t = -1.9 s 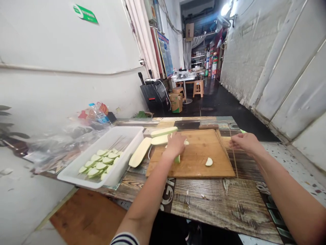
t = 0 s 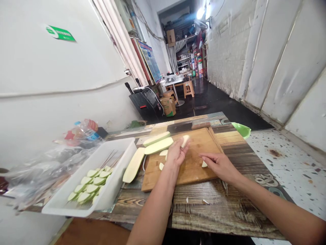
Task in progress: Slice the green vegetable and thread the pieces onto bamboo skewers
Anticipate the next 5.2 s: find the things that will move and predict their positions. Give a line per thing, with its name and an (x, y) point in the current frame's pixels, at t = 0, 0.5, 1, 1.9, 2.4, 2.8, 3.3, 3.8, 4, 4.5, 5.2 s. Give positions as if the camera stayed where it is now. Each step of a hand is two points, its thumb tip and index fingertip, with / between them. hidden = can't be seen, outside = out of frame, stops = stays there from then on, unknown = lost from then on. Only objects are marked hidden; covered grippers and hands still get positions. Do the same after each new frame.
bamboo skewer: (210, 167) (211, 167) (211, 167) (210, 168) (210, 167) (220, 175) (211, 169) (215, 160) (214, 160) (211, 162) (217, 157)
half-moon zucchini slice: (185, 141) (186, 141) (187, 141) (189, 142) (191, 142) (195, 145) (187, 141) (203, 145) (204, 145) (200, 149) (210, 142)
half-moon zucchini slice: (167, 157) (167, 157) (167, 157) (167, 157) (167, 157) (167, 157) (167, 157) (168, 157) (168, 158) (175, 138) (174, 135)
left hand: (183, 139)/(183, 137) (184, 139)/(184, 139) (185, 139)/(186, 139) (187, 138)/(188, 139) (188, 139)/(190, 140) (192, 141)/(194, 141) (188, 139)/(190, 139) (176, 144)/(175, 143) (170, 154)/(167, 155) (173, 137)/(171, 138) (173, 135)/(172, 134)
right hand: (203, 158)/(196, 157) (203, 158)/(196, 158) (203, 158)/(196, 158) (200, 157)/(198, 161) (201, 157)/(199, 163) (199, 151)/(199, 157) (201, 156)/(198, 161) (206, 151)/(202, 154) (206, 151)/(202, 155) (204, 156)/(199, 161) (208, 151)/(204, 154)

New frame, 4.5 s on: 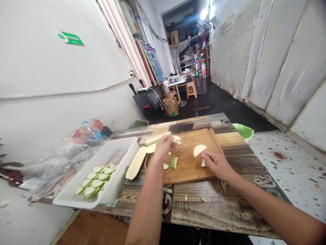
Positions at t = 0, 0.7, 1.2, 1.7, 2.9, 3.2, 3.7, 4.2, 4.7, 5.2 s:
bamboo skewer: (210, 163) (216, 158) (210, 163) (203, 168) (204, 166) (203, 166) (204, 167) (205, 166) (205, 164) (207, 160)
half-moon zucchini slice: (199, 150) (210, 143) (202, 149) (195, 157) (196, 156) (194, 155) (196, 156) (196, 155) (197, 153) (200, 150)
half-moon zucchini slice: (176, 138) (174, 135) (175, 136) (174, 135) (179, 137) (178, 137) (179, 139) (180, 140) (187, 142) (194, 144)
left hand: (174, 138)/(172, 138) (174, 136)/(173, 134) (174, 136)/(174, 135) (172, 136)/(172, 135) (177, 137)/(177, 136) (175, 134)/(178, 135) (178, 137)/(179, 137) (179, 138)/(180, 137) (185, 139)/(186, 139) (194, 141)/(196, 141)
right hand: (203, 156)/(199, 161) (207, 152)/(203, 154) (204, 155)/(201, 158) (199, 162)/(195, 166) (197, 161)/(195, 166) (195, 160)/(195, 165) (199, 163)/(197, 168) (197, 159)/(196, 165) (199, 158)/(196, 162) (202, 155)/(199, 161)

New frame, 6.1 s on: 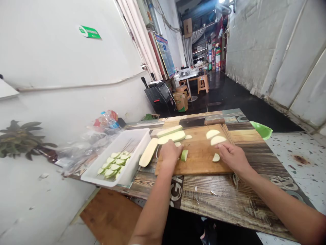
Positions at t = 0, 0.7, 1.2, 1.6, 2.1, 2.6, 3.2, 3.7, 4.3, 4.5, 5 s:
bamboo skewer: (221, 146) (215, 151) (213, 155) (212, 155) (212, 156) (211, 157) (210, 157) (210, 157) (211, 157) stops
half-moon zucchini slice: (218, 140) (212, 146) (210, 150) (209, 150) (209, 151) (208, 153) (207, 153) (207, 152) stops
half-moon zucchini slice: (212, 133) (206, 139) (202, 143) (201, 144) (201, 145) (201, 146) (200, 146) (201, 145) stops
half-moon zucchini slice: (178, 144) (192, 131) (188, 129) (187, 129) (187, 130) (188, 131) (189, 131) (192, 132) stops
left hand: (182, 145)/(173, 145) (191, 129)/(190, 127) (186, 129)/(185, 127) (185, 129)/(184, 128) (185, 129)/(185, 128) (187, 130)/(186, 129) (187, 130)/(187, 129) (190, 131)/(189, 131) (188, 131)/(188, 130) (190, 131)/(190, 131) (191, 132)/(191, 131)
right hand: (219, 147)/(215, 149) (214, 152)/(210, 157) (212, 155)/(207, 159) (212, 156)/(207, 159) (212, 157)/(206, 160) (211, 158)/(206, 162) (210, 158)/(205, 162) (209, 156)/(206, 161) (210, 157)/(206, 162) (210, 157)/(207, 162) (210, 153)/(207, 159)

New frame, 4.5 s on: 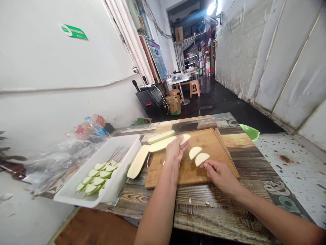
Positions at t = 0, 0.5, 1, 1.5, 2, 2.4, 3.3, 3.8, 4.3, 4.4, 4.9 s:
bamboo skewer: (205, 164) (206, 162) (204, 161) (204, 160) (206, 158) (213, 153) (212, 153) (212, 153) (207, 159) stops
half-moon zucchini slice: (202, 159) (202, 157) (201, 156) (201, 154) (202, 152) (210, 147) (209, 148) (209, 148) (204, 154) stops
half-moon zucchini slice: (195, 152) (195, 150) (193, 149) (194, 148) (196, 146) (205, 140) (203, 141) (203, 141) (197, 147) (196, 149) (196, 150)
half-moon zucchini slice: (185, 139) (186, 139) (186, 138) (189, 139) (192, 139) (201, 133) (199, 136) (200, 135) (192, 141) (191, 143) (190, 144)
half-moon zucchini slice: (177, 163) (177, 163) (177, 163) (177, 163) (177, 163) (177, 163) (179, 154) (174, 147) (180, 134) (180, 135) (178, 132)
half-moon zucchini slice: (179, 163) (179, 163) (179, 163) (179, 163) (179, 163) (179, 163) (182, 154) stops
left hand: (183, 137)/(183, 136) (184, 138)/(183, 137) (183, 137)/(183, 137) (187, 138)/(187, 137) (189, 137)/(191, 136) (176, 160)/(174, 151) (181, 156)/(184, 147) (176, 151)/(180, 148) (177, 133)/(179, 132) stops
right hand: (203, 165)/(200, 170) (204, 161)/(201, 167) (202, 160)/(200, 165) (203, 161)/(201, 167) (205, 157)/(202, 162) (212, 154)/(207, 155) (210, 154)/(207, 157) (210, 155)/(206, 156) (206, 161)/(203, 166) stops

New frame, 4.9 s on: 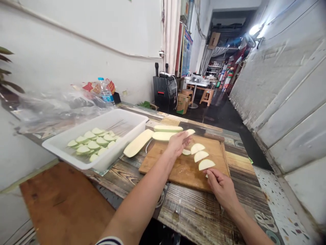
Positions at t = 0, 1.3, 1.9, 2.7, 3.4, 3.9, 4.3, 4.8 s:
half-moon zucchini slice: (190, 132) (192, 136) (194, 137) (192, 140) (194, 141) (193, 141) (191, 140) (193, 142)
left hand: (189, 133)/(189, 132) (191, 135)/(192, 135) (194, 134)/(194, 136) (193, 136)/(193, 138) (195, 138)/(197, 140) (193, 136)/(193, 139) (190, 137)/(190, 137) (192, 139)/(195, 140)

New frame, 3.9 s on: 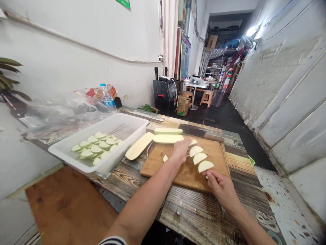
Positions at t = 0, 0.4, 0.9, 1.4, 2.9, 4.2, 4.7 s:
bamboo skewer: (208, 171) (207, 172) (207, 172) (207, 172) (136, 126) (111, 134) (111, 134)
half-moon zucchini slice: (206, 166) (205, 167) (205, 166) (206, 167) (131, 125) (104, 145) (104, 145)
half-moon zucchini slice: (200, 158) (199, 158) (200, 158) (201, 158) (119, 125) (96, 148) (96, 148)
half-moon zucchini slice: (196, 150) (195, 151) (196, 151) (197, 151) (107, 125) (87, 153) (87, 153)
half-moon zucchini slice: (193, 142) (191, 141) (193, 143) (195, 144) (113, 124) hidden hidden
right hand: (206, 173)/(203, 177) (206, 174)/(202, 177) (206, 174)/(202, 177) (207, 173)/(202, 177) (135, 125)/(138, 131) unknown

